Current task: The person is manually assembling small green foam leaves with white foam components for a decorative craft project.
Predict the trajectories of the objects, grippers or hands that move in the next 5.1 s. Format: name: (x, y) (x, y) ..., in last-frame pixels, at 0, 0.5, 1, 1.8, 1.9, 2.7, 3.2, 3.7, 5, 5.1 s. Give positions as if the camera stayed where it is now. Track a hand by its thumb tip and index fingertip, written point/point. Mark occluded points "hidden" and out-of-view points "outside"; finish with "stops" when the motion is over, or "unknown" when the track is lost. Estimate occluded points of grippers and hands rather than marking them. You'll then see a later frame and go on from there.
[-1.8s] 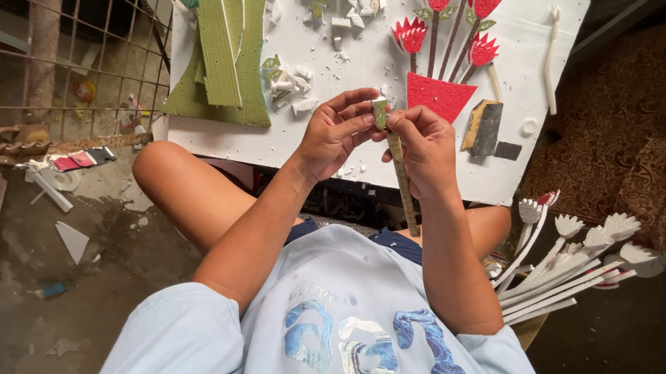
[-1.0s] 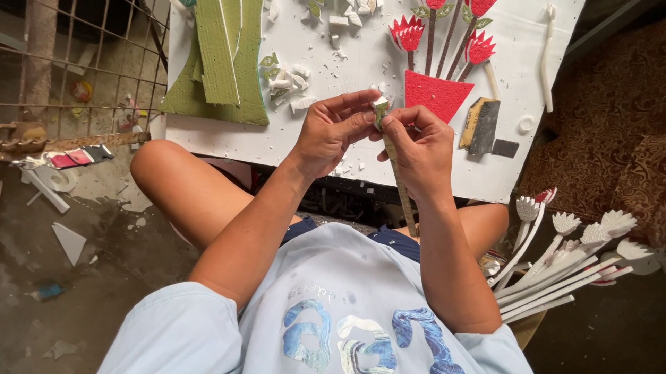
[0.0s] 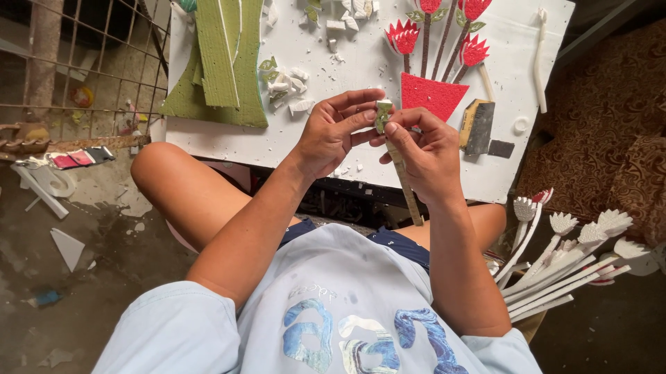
small green and white foam leaf piece: (383, 114) (381, 100) (388, 104) (391, 105) (390, 105) (380, 114) (380, 109) stops
left hand: (373, 111)/(380, 91) (382, 111)/(378, 98) (384, 111)/(382, 100) (382, 106)/(385, 101) (381, 104)/(384, 101) (373, 105)/(373, 113) (371, 110)/(385, 96) (374, 108)/(385, 89) (371, 113)/(379, 90) (371, 113)/(379, 90)
right hand: (389, 124)/(387, 127) (396, 113)/(392, 117) (392, 108)/(388, 110) (393, 108)/(391, 109) (393, 108)/(390, 109) (397, 113)/(395, 114) (401, 112)/(401, 122) (389, 121)/(388, 128) stops

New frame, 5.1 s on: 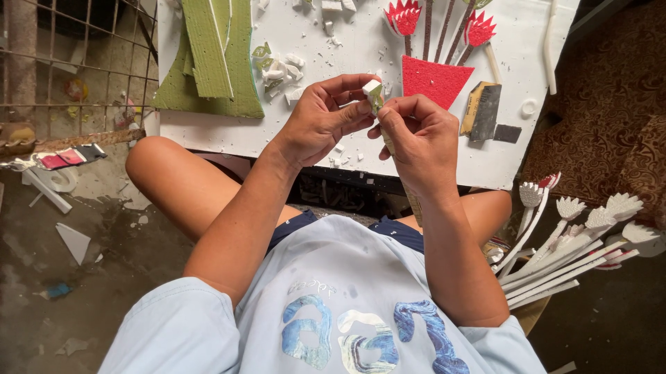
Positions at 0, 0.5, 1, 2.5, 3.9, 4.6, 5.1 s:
long knife with tan wrapped handle: (404, 175) (402, 173) (404, 172) (397, 147) (401, 163) stops
left hand: (366, 103)/(375, 78) (365, 101)/(374, 78) (364, 96)/(377, 75) (359, 84)/(368, 76) (360, 87)/(372, 66) (362, 94)/(373, 73) (360, 93)/(371, 74)
right hand: (382, 112)/(380, 119) (382, 111)/(381, 118) (395, 107)/(392, 114) (390, 83)/(387, 85) (380, 97)/(381, 102) (379, 101)/(379, 107) (378, 102)/(378, 107)

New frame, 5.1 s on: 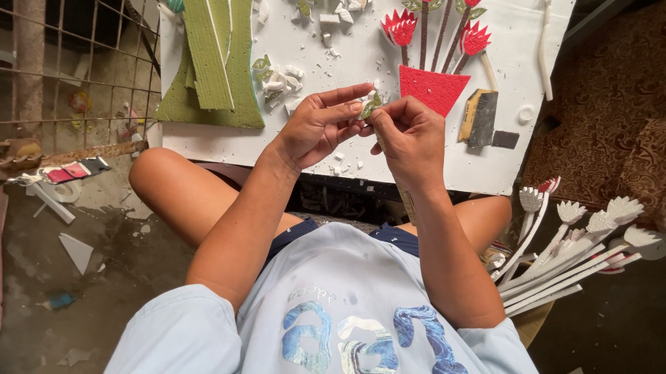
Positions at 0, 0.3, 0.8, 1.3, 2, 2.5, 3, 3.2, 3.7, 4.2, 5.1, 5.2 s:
left hand: (356, 105)/(367, 86) (358, 107)/(367, 87) (362, 113)/(364, 85) (373, 116)/(370, 87) (381, 114)/(377, 88) (359, 102)/(376, 75) (359, 105)/(374, 78) (360, 104)/(375, 80) (363, 106)/(378, 82) (365, 102)/(377, 81) (376, 114)/(379, 90) (381, 116)/(380, 92)
right hand: (373, 113)/(374, 118) (375, 115)/(375, 120) (386, 114)/(387, 117) (391, 104)/(391, 108) (388, 104)/(388, 109) (377, 111)/(379, 115) (374, 112)/(376, 116) (375, 112)/(377, 116) (375, 112)/(376, 117) (378, 113)/(376, 119) (393, 105)/(391, 111) (394, 103)/(391, 109)

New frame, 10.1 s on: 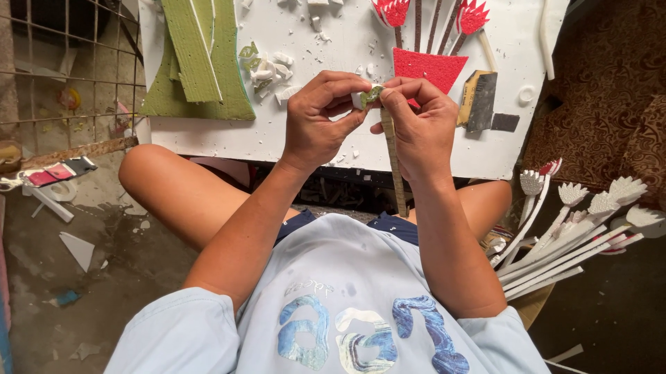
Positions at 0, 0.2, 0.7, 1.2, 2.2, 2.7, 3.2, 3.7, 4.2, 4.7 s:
small green and white foam leaf piece: (367, 98) (367, 98) (368, 99) (364, 95) (358, 98) (354, 97) (292, 78) hidden hidden hidden
long knife with tan wrapped handle: (392, 156) (393, 157) (393, 160) (393, 152) (385, 107) (379, 108) (384, 161) (375, 138) stops
left hand: (372, 105)/(368, 84) (372, 105)/(369, 84) (372, 105)/(370, 85) (369, 107)/(363, 82) (362, 110)/(358, 88) (359, 109)/(356, 79) (295, 84)/(293, 65) (286, 28)/(286, 22) outside outside
right hand: (383, 89)/(383, 95) (382, 89)/(382, 95) (379, 93)/(379, 101) (391, 92)/(390, 99) (382, 112)/(380, 116) (378, 114)/(376, 118) (363, 122)/(366, 125) stops

